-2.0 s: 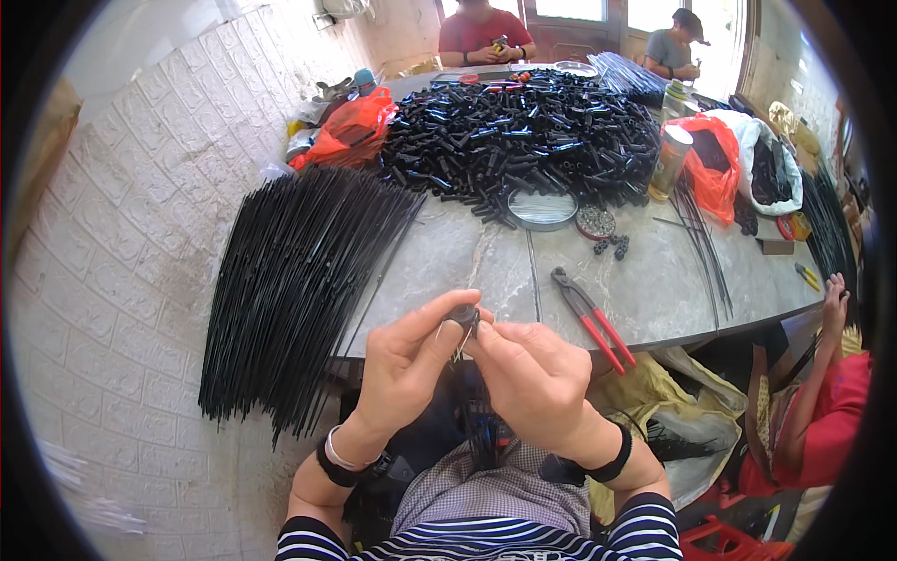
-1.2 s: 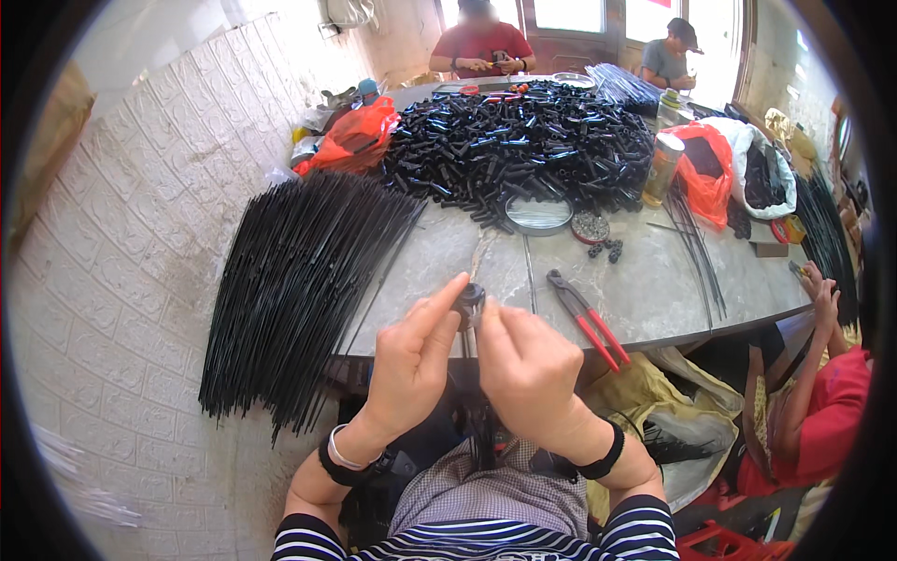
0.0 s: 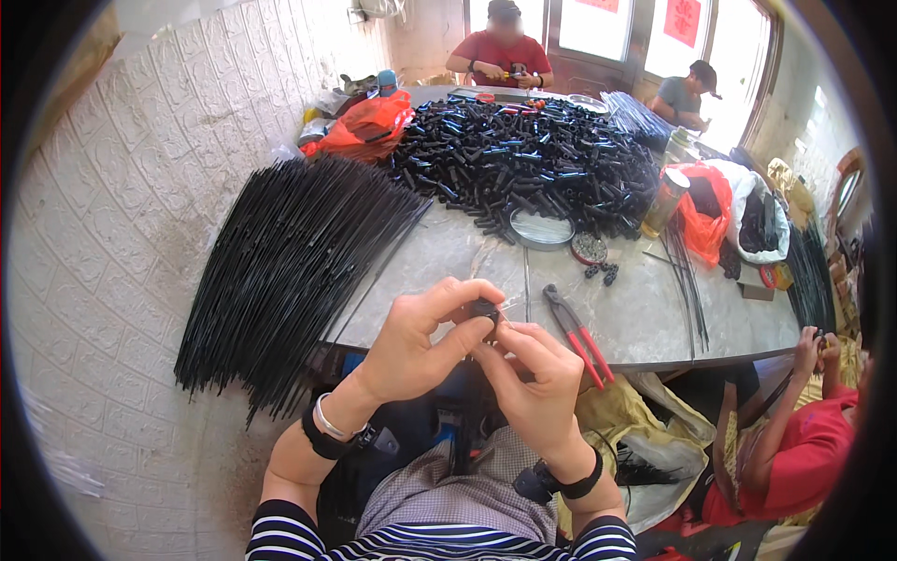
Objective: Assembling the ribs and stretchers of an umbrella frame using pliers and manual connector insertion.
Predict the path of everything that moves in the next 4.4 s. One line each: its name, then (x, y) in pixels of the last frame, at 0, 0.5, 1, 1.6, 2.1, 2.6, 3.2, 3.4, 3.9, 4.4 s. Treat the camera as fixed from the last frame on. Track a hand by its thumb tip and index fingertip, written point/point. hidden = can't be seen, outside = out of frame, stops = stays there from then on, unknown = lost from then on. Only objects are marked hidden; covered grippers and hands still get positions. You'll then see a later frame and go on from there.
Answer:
black umbrella rib assembly with round hub: (472, 367) (449, 374) (457, 342) (476, 333) (480, 383) (440, 340) (448, 353) (452, 361) (462, 374) (458, 372)
red-handled pliers: (575, 331) (575, 331) (575, 331) (575, 331) (575, 331) (578, 330) (520, 378) (521, 393) (513, 417) (515, 410)
left hand: (485, 329)/(496, 295) (464, 330)/(478, 295) (461, 285)/(496, 249) (469, 335)/(502, 283) (473, 393)/(502, 343) (423, 323)/(454, 346) (441, 327)/(470, 339) (445, 335)/(473, 349) (454, 351)/(483, 360) (453, 347)/(483, 359)
right hand: (481, 348)/(489, 328) (449, 352)/(464, 342) (446, 368)/(441, 365) (482, 373)/(508, 319) (499, 395)/(492, 381) (574, 349)/(592, 325) (540, 393)/(531, 359) (525, 426)/(531, 399) (512, 444)/(513, 429) (518, 443)/(520, 427)

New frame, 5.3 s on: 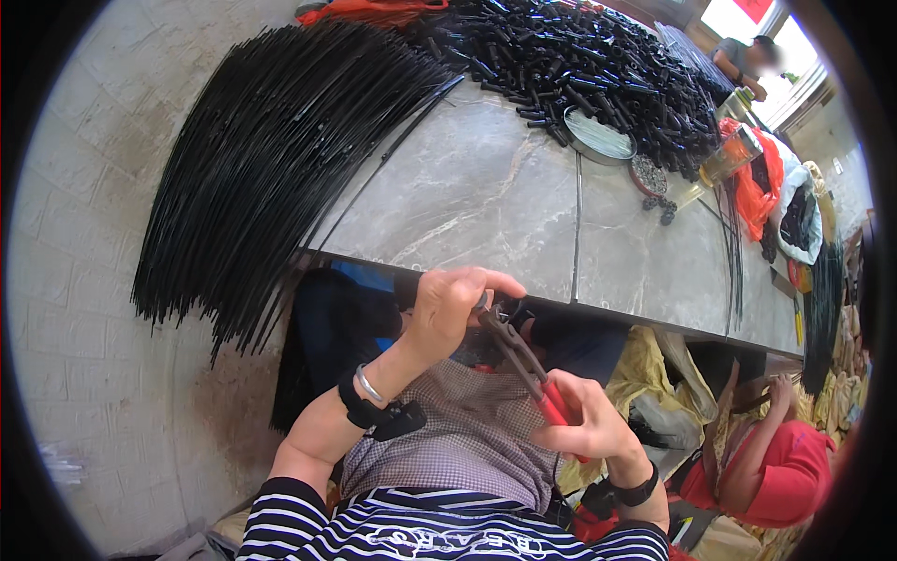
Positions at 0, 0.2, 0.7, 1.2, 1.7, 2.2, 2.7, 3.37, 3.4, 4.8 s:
black umbrella rib assembly with round hub: (481, 303) (480, 302) (474, 312) (459, 300) (462, 310) (446, 265) (462, 283) (484, 293) (485, 293) (460, 327)
red-handled pliers: (534, 379) (533, 384) (524, 386) (503, 375) (509, 377) (566, 331) (624, 262) stops
left hand: (475, 272)/(512, 290) (473, 272)/(507, 298) (470, 274)/(496, 314) (453, 260)/(481, 311) (461, 278)/(484, 316) (432, 231)/(476, 241) (453, 270)/(469, 260) (481, 296)/(494, 291) (481, 297)/(495, 292) (453, 331)/(477, 308)
right hand: (538, 429)/(544, 398) (538, 441)/(525, 413) (536, 447)/(510, 427) (502, 415)/(501, 360) (512, 417)/(506, 379) (568, 366)/(570, 334) (647, 211)/(651, 206) (649, 187)/(651, 188) (649, 187)/(651, 188) (606, 266)/(593, 260)

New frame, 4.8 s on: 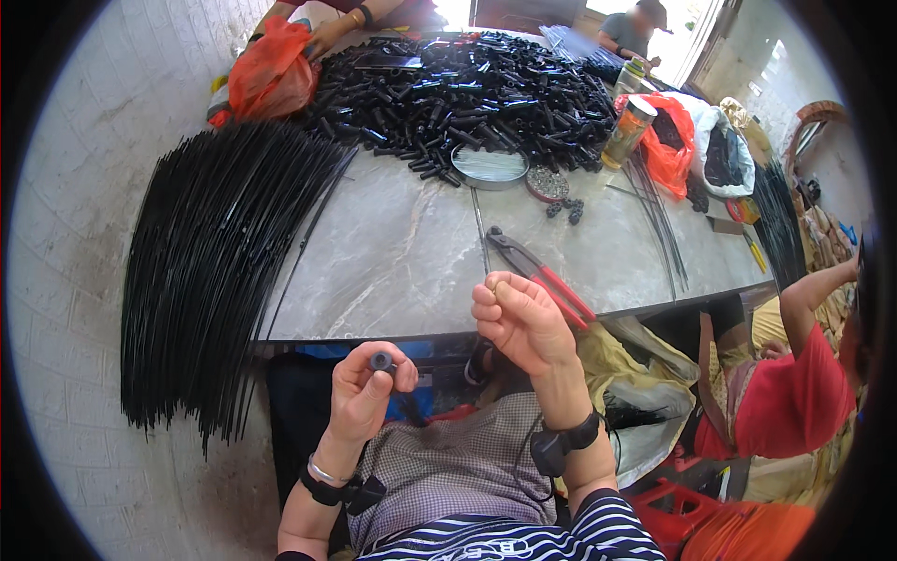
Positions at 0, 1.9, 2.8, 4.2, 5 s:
black umbrella rib assembly with round hub: (390, 376) (406, 343) (411, 345) (382, 342) (391, 363)
red-handled pliers: (541, 273) (541, 273) (541, 273) (501, 333) (462, 400)
left hand: (382, 380)/(403, 356) (410, 354)/(415, 317) (421, 357)/(420, 320) (357, 312)/(412, 329) (380, 331)/(424, 358)

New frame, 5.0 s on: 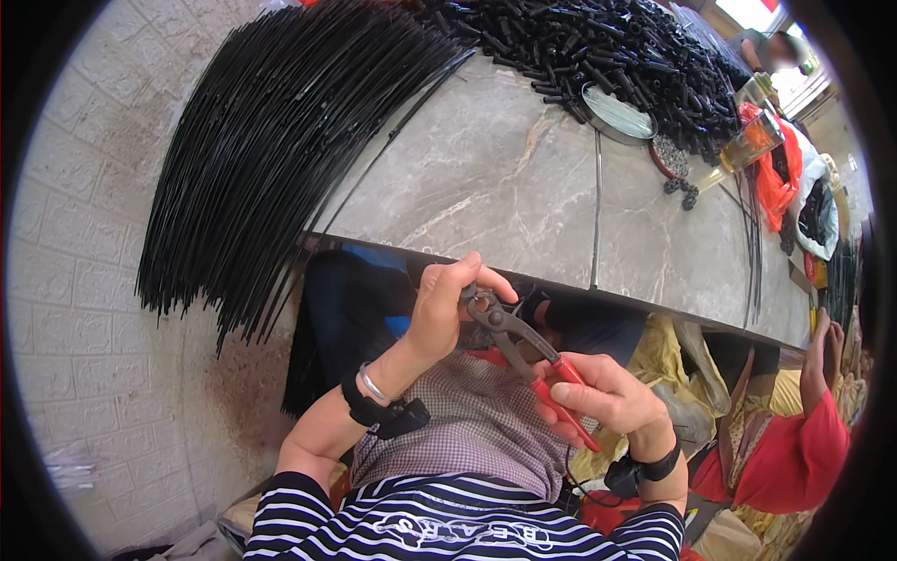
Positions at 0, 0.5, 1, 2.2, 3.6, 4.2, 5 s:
black umbrella rib assembly with round hub: (468, 296) (462, 301) (462, 301) (626, 389) hidden hidden hidden
red-handled pliers: (540, 362) (531, 370) (539, 366) (643, 260) stops
left hand: (468, 257)/(506, 299) (460, 259)/(506, 291) (456, 259)/(504, 295) (581, 493)/(600, 293) (329, 403)/(323, 392) (316, 284)/(289, 239) (337, 313)/(325, 289)
right hand: (557, 388)/(532, 383) (554, 389)/(527, 373) (555, 396)/(539, 396) (664, 398)/(666, 398) (544, 350)/(536, 323) (531, 363)/(521, 341) (349, 256)/(345, 272)

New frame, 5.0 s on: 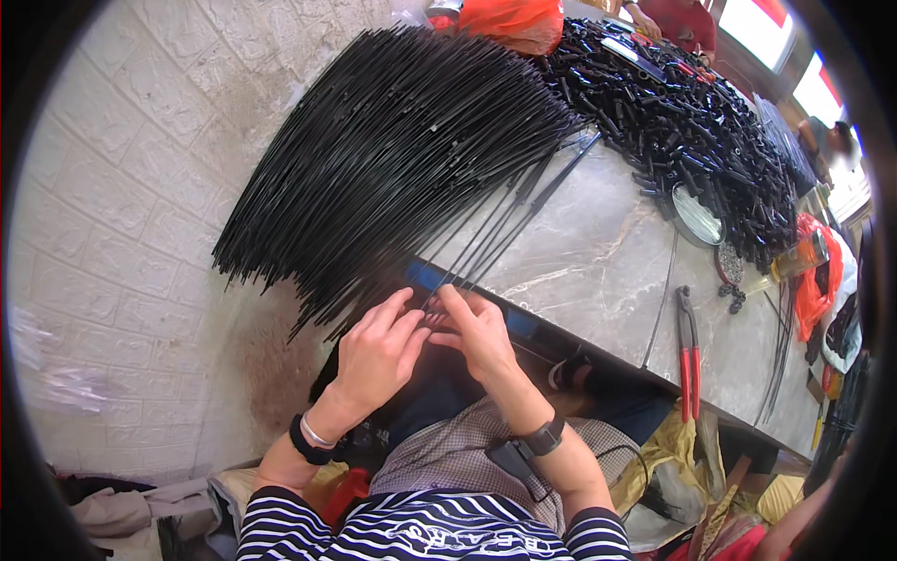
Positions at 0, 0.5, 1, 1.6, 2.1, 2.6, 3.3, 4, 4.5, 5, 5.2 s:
bunch of thin black umbrella ribs: (491, 241) (493, 250) (511, 256) (510, 258) (514, 259) (516, 255) (519, 250) (516, 248) (489, 245) (526, 246) (592, 241)
left hand: (424, 334)/(418, 311) (425, 336)/(420, 321) (423, 328)/(420, 310) (401, 271)/(397, 263) (408, 264)/(407, 256) (407, 260)/(402, 256) (432, 228)/(427, 225) (443, 220)/(434, 219) (447, 232)/(449, 229) (513, 186)/(517, 137) (517, 160)/(513, 107)
right hand: (448, 287)/(435, 299) (450, 291)/(444, 299) (469, 301)/(458, 306) stops

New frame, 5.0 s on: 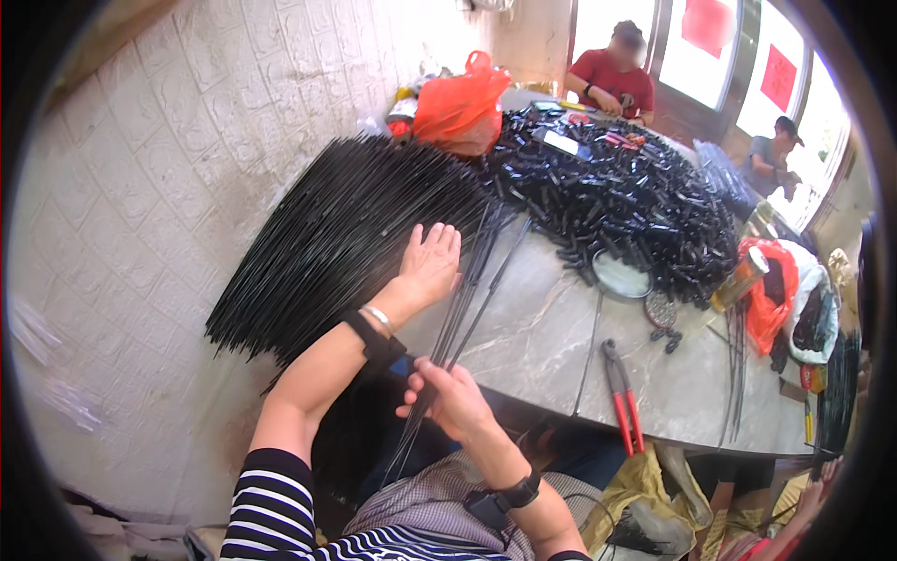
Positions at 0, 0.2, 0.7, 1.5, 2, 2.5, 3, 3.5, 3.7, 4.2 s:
bunch of thin black umbrella ribs: (457, 323) (501, 311) (627, 234) (549, 200) (568, 261) (553, 248) (509, 251) (506, 274) (522, 270) (531, 307)
left hand: (454, 275)/(455, 233) (460, 252)/(454, 206) (460, 243)/(446, 200) (558, 225)/(574, 222) (553, 273)/(548, 294) (562, 297)/(570, 304) (518, 275)/(531, 288) (531, 286)/(534, 271) (545, 307)/(554, 289) (564, 303)/(560, 261)
right hand: (423, 361)/(414, 368) (477, 349)/(468, 344) (624, 282)/(597, 280) (554, 326)/(530, 335) (565, 354)/(546, 354) (536, 382)/(512, 383) (564, 361)/(529, 361) (550, 376)/(529, 358) (533, 394)/(518, 386) (549, 446)/(531, 438)

